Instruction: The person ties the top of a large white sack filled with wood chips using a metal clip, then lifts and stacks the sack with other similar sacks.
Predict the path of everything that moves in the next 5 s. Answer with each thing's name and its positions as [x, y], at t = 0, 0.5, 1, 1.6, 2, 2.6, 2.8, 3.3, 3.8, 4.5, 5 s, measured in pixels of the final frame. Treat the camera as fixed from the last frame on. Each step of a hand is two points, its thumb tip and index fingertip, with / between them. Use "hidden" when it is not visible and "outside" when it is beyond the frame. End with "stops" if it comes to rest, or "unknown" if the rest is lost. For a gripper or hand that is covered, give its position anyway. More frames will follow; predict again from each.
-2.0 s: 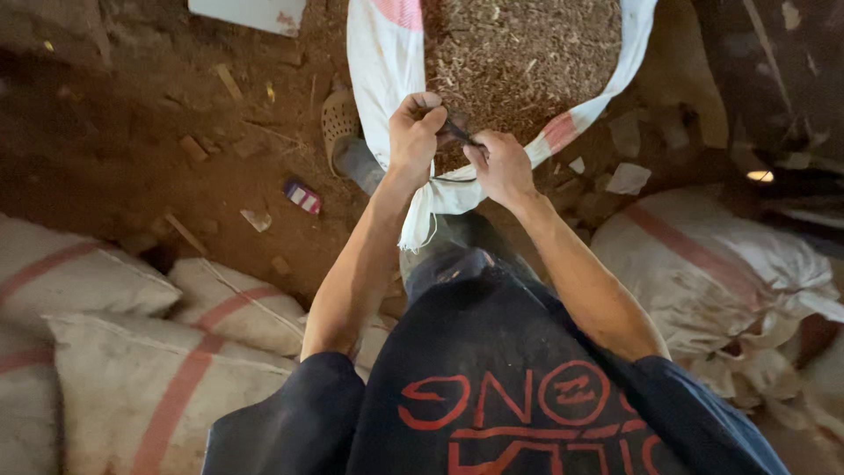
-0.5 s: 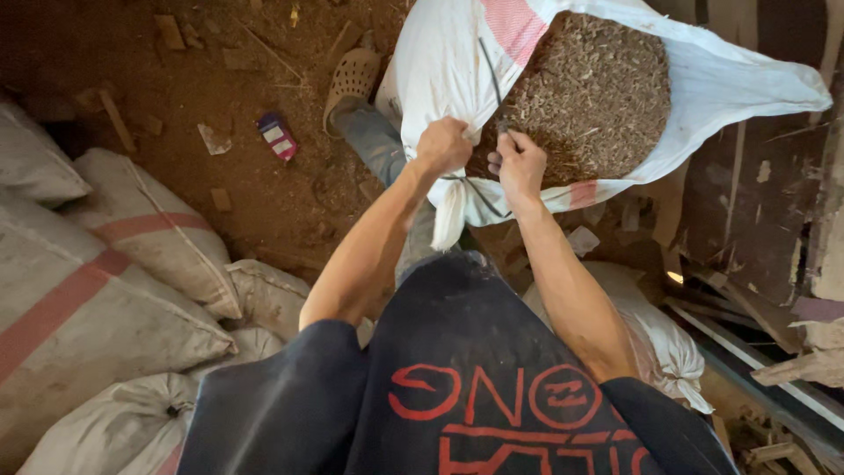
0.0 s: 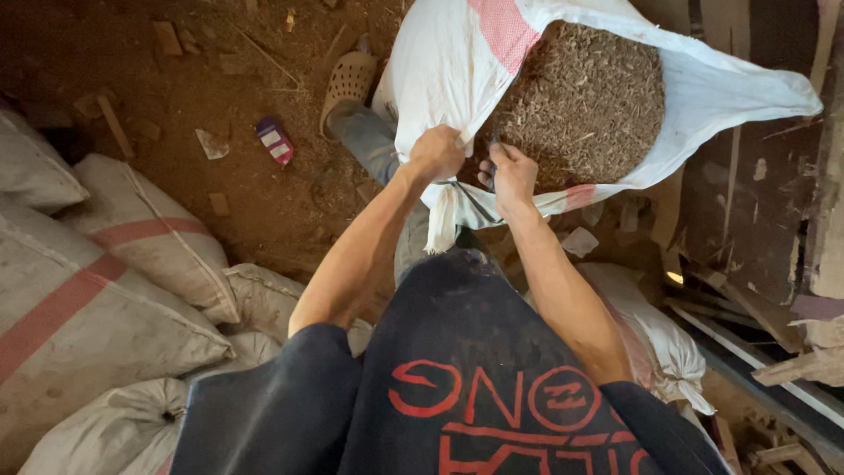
white sack of wood chips with red stripe: [543, 103] [544, 99] [534, 93] [539, 91] [542, 91] [557, 84] [545, 82] [532, 75] [554, 89] [534, 86] [521, 78]
long metal sack needle: [496, 139] [478, 149] [468, 136] [459, 123] [457, 110] [511, 59] [540, 45] outside [641, 173] [606, 216] [567, 205]
black tying string: [477, 201] [476, 211] [478, 202] [481, 191] [484, 182] [494, 164] [516, 91] [511, 29] [562, 184] [540, 204] [509, 206]
left hand: [455, 153]/[459, 149] [464, 153]/[460, 151] [470, 162]/[473, 141] [472, 148]/[470, 139] [444, 102]/[434, 90] [513, 60]/[505, 30] [491, 198]/[483, 111] [486, 175]/[481, 149] [485, 152]/[482, 137] [528, 168]/[516, 162] [511, 175]/[501, 176]
right hand: [493, 146]/[486, 145] [484, 145]/[478, 144] [484, 130]/[468, 129] [474, 123]/[457, 126] [490, 123]/[480, 121] [505, 104]/[502, 101] [527, 57]/[517, 78] outside [636, 188]/[634, 207] [596, 220]/[586, 222] [560, 214]/[550, 217]

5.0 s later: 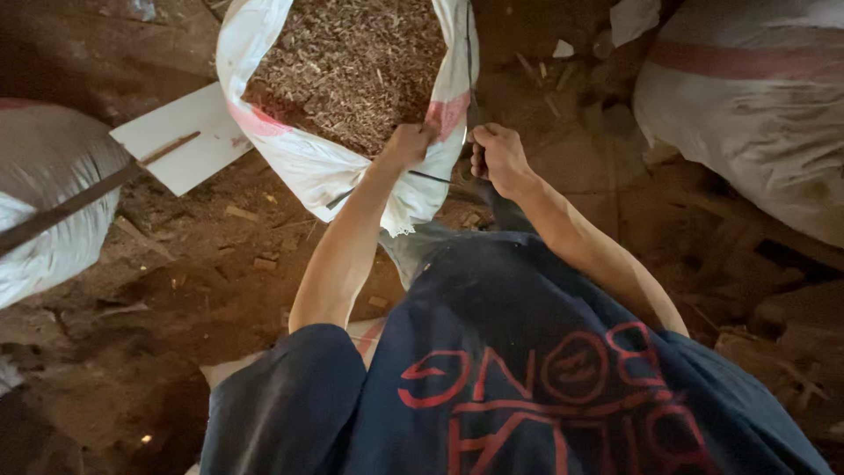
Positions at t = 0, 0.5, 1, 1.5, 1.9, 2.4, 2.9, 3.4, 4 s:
white sack of wood chips with red stripe: [350, 79] [351, 87] [351, 94] [352, 101] [355, 96] [355, 100] [358, 103] [337, 100] [334, 90]
long metal sack needle: [475, 116] [472, 122] [460, 131] [452, 137] [447, 141] [442, 145] [431, 122] [362, 114] [303, 67]
black tying string: [435, 178] [436, 184] [427, 195] [371, 194] [383, 191] [380, 190] [381, 189] [347, 205] [351, 156]
left hand: [437, 131]/[436, 136] [453, 141]/[447, 154] [454, 141]/[444, 157] [441, 135]/[438, 141] [454, 157]/[455, 150] [435, 145]/[429, 142] [439, 130]/[433, 123] [378, 110]/[367, 114] [396, 153]/[341, 152]
right hand: [478, 129]/[473, 142] [474, 139]/[468, 143] [458, 147]/[456, 152] [451, 139]/[444, 137] [457, 137]/[454, 148] [456, 134]/[448, 140] [455, 136]/[457, 141] [414, 144]/[414, 126] [309, 73]/[329, 94]

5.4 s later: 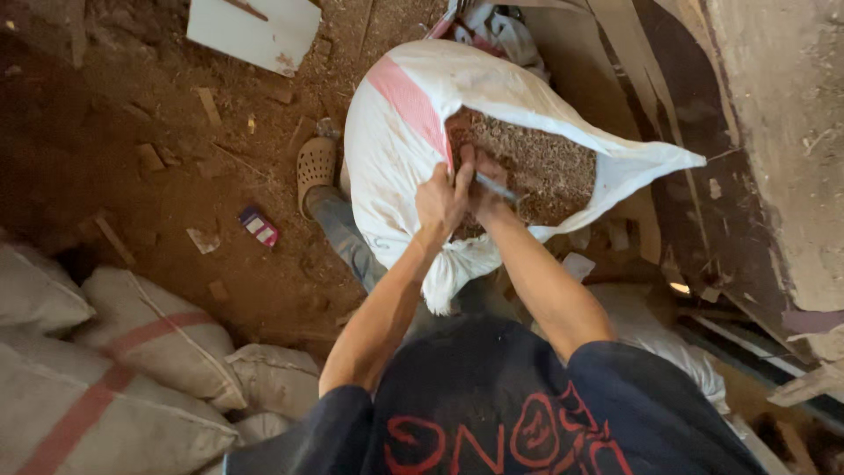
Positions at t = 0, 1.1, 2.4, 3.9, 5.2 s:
white sack of wood chips with red stripe: [468, 158] [481, 148] [473, 138] [474, 149] [471, 147]
long metal sack needle: [494, 186] [506, 116] [515, 139] [472, 161] [469, 164]
black tying string: hidden [521, 226] [471, 230] [458, 232] [459, 230]
left hand: [469, 168]/[450, 181] [457, 170]/[426, 162] [458, 179]/[450, 179] [436, 189]/[433, 192] [436, 204]/[443, 197]
right hand: [456, 167]/[463, 157] [531, 145]/[516, 153] [505, 157]/[504, 152] [480, 185]/[480, 184] [469, 178]/[469, 178]

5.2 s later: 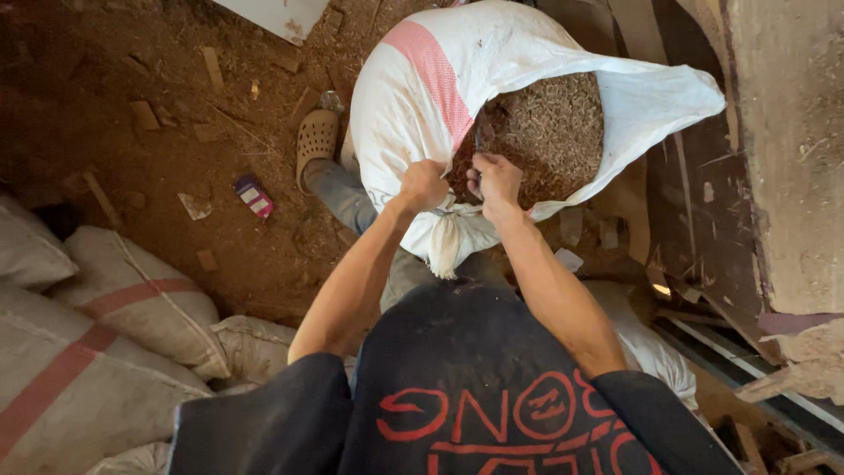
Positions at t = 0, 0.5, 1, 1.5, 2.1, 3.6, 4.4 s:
long metal sack needle: [477, 142] [477, 156] [446, 154] [452, 145] [493, 142] [549, 180] [557, 149]
black tying string: [462, 207] [457, 208] [453, 209] [448, 211] [452, 212] [528, 190] [519, 189]
left hand: [441, 180]/[449, 174] [471, 168]/[470, 157] [466, 180]/[462, 162] [454, 137]/[445, 130] [490, 141]/[487, 131] [484, 194]/[481, 170] [498, 175]/[479, 151]
right hand: [476, 157]/[476, 157] [474, 157]/[463, 149] [469, 151]/[447, 154] [468, 148]/[462, 154] [481, 160]/[481, 147] [546, 186]/[548, 198] [553, 183]/[550, 198]

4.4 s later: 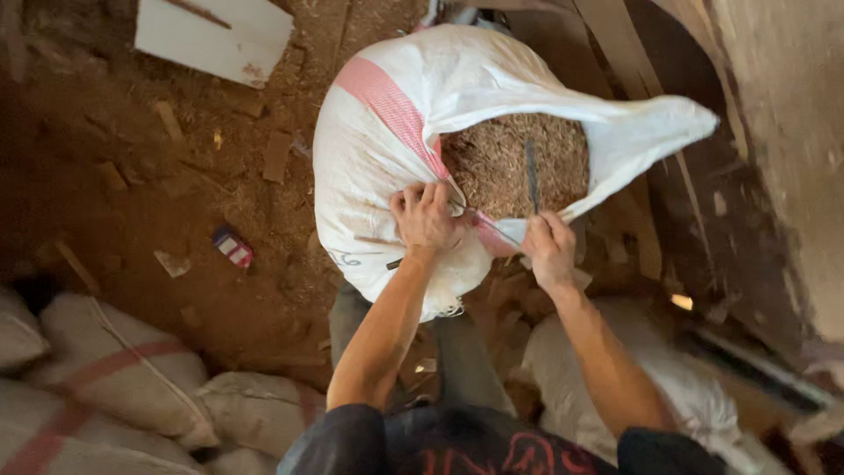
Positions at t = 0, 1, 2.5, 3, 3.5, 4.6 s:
long metal sack needle: [533, 178] hidden hidden [567, 217] [540, 231] [534, 247]
black tying string: [494, 227] hidden [510, 243] [504, 239] [489, 254] [488, 267]
left hand: [470, 213]/[444, 189] [469, 204]/[463, 187] [509, 221]/[501, 193] [511, 215]/[495, 199] [506, 210]/[480, 222] [516, 248]/[490, 247]
right hand: [533, 217]/[532, 234] [477, 172]/[484, 169] [554, 231]/[540, 227] [545, 232]/[532, 226] [523, 241]/[515, 233] [519, 255]/[511, 256]

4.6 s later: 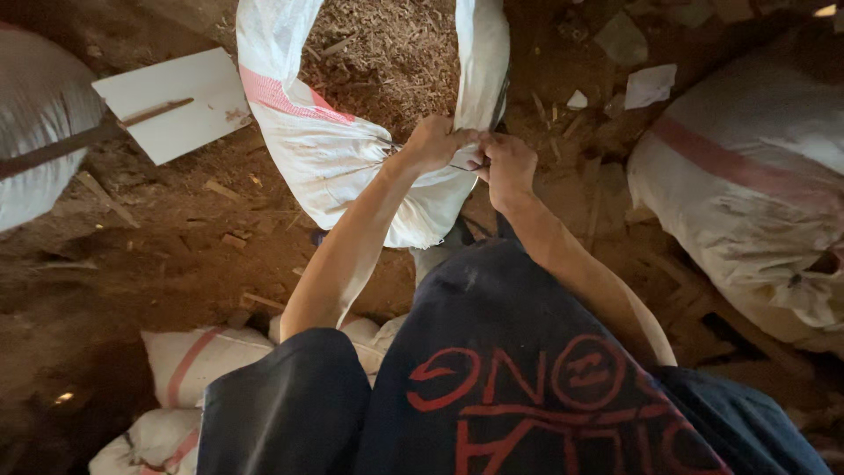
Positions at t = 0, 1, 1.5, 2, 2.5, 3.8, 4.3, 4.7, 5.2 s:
white sack of wood chips with red stripe: [373, 99] [371, 106] [369, 105] [370, 105] [345, 115] [336, 94] [345, 87] [344, 85] [351, 91]
long metal sack needle: [496, 119] [470, 116] [438, 106] [405, 96] [382, 88] [318, 48] [320, 60] [321, 63] hidden
black tying string: [462, 168] [458, 157] [406, 156] [445, 142] [409, 136] [350, 133] [355, 125] [361, 120] [376, 118]
left hand: [472, 135]/[457, 146] [461, 120]/[452, 138] [460, 127]/[455, 124] [414, 93]/[409, 84] [373, 91]/[357, 84] [310, 69]/[299, 69] [321, 77]/[320, 87] [336, 89]/[337, 99] [341, 100]/[345, 97]
right hand: [484, 137]/[479, 143] [469, 131]/[461, 131] [473, 123]/[458, 124] [482, 118]/[474, 107] [402, 92]/[401, 92] [338, 66]/[351, 81] [332, 79]/[340, 96] [327, 72]/[334, 87] [339, 80]/[344, 90]

